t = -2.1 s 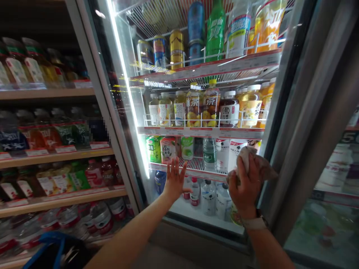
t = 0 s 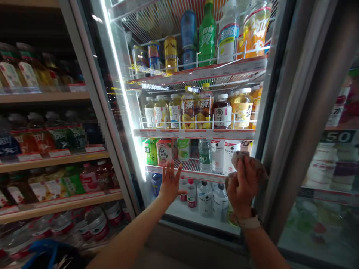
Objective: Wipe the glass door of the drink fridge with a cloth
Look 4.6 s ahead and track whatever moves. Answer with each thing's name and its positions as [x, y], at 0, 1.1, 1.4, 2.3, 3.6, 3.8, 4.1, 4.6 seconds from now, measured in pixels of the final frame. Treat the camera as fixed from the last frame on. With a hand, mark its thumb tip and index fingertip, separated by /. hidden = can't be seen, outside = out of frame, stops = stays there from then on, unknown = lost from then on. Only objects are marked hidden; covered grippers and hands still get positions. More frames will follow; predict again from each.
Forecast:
gray-white cleaning cloth: [247, 164] [249, 166] [234, 171] [249, 162] [227, 165] [201, 183] [200, 189] [247, 162]
right hand: [235, 175]/[239, 162] [238, 178]/[241, 165] [221, 181]/[219, 168] [235, 170]/[244, 158] [217, 176]/[214, 163] [198, 192]/[187, 183] [197, 199]/[184, 193] [235, 172]/[241, 158]

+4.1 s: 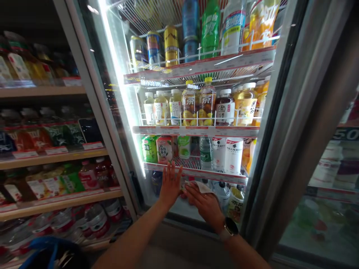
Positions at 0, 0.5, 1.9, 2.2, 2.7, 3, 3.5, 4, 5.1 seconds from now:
gray-white cleaning cloth: [201, 188] [251, 160] [219, 170] [202, 191] [239, 163] [235, 167] [208, 184] [226, 161] [212, 171]
right hand: [198, 198]/[184, 191] [238, 170]/[244, 156] [209, 180]/[206, 167] [199, 200]/[185, 192] [230, 174]/[230, 161] [222, 178]/[221, 165] [204, 192]/[191, 184] [215, 171]/[212, 159] [207, 182]/[200, 172]

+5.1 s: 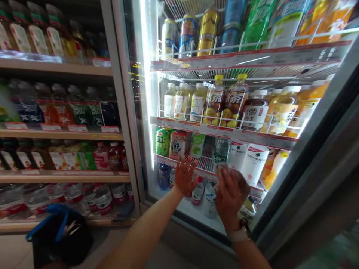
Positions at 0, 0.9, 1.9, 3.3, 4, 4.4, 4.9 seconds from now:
gray-white cleaning cloth: [231, 176] [276, 176] [282, 176] [220, 186] [279, 176] [221, 187] [234, 177]
right hand: [222, 187]/[219, 175] [255, 181]/[271, 170] [265, 182]/[282, 170] [213, 194]/[205, 182] [259, 183]/[273, 171] [212, 193]/[205, 181] [226, 185]/[228, 172]

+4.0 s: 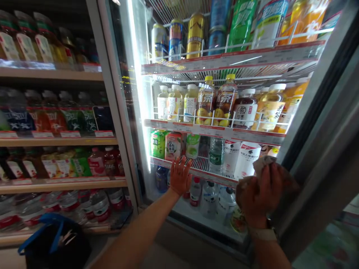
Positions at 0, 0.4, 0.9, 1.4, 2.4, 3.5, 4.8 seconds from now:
gray-white cleaning cloth: [268, 172] [215, 186] [227, 175] [226, 171] [245, 164] [253, 164] [222, 170]
right hand: [251, 179]/[262, 167] [208, 192]/[199, 181] [220, 183]/[221, 171] [213, 182]/[219, 171] [236, 174]/[240, 162] [243, 174]/[248, 161] [220, 182]/[212, 171]

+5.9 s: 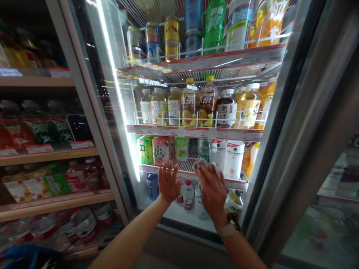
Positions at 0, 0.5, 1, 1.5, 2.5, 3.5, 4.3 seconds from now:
gray-white cleaning cloth: [206, 169] [195, 181] [242, 163] [189, 196] [199, 179] [199, 184] [216, 170]
right hand: [206, 183]/[199, 171] [198, 192]/[188, 181] [234, 173]/[241, 160] [192, 204]/[178, 198] [201, 190]/[189, 180] [200, 195]/[187, 187] [213, 182]/[208, 171]

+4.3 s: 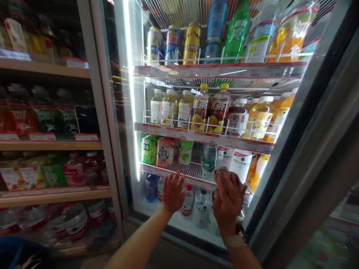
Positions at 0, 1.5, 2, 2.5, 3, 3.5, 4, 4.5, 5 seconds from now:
gray-white cleaning cloth: [225, 178] [194, 207] [211, 189] [212, 186] [196, 206] [247, 177] [189, 213] [220, 185] [205, 193]
right hand: [220, 190]/[218, 178] [196, 218]/[184, 210] [213, 200]/[201, 190] [213, 198]/[202, 187] [199, 216]/[187, 209] [238, 190]/[240, 177] [193, 223]/[182, 216] [219, 196]/[209, 184] [207, 205]/[196, 195]

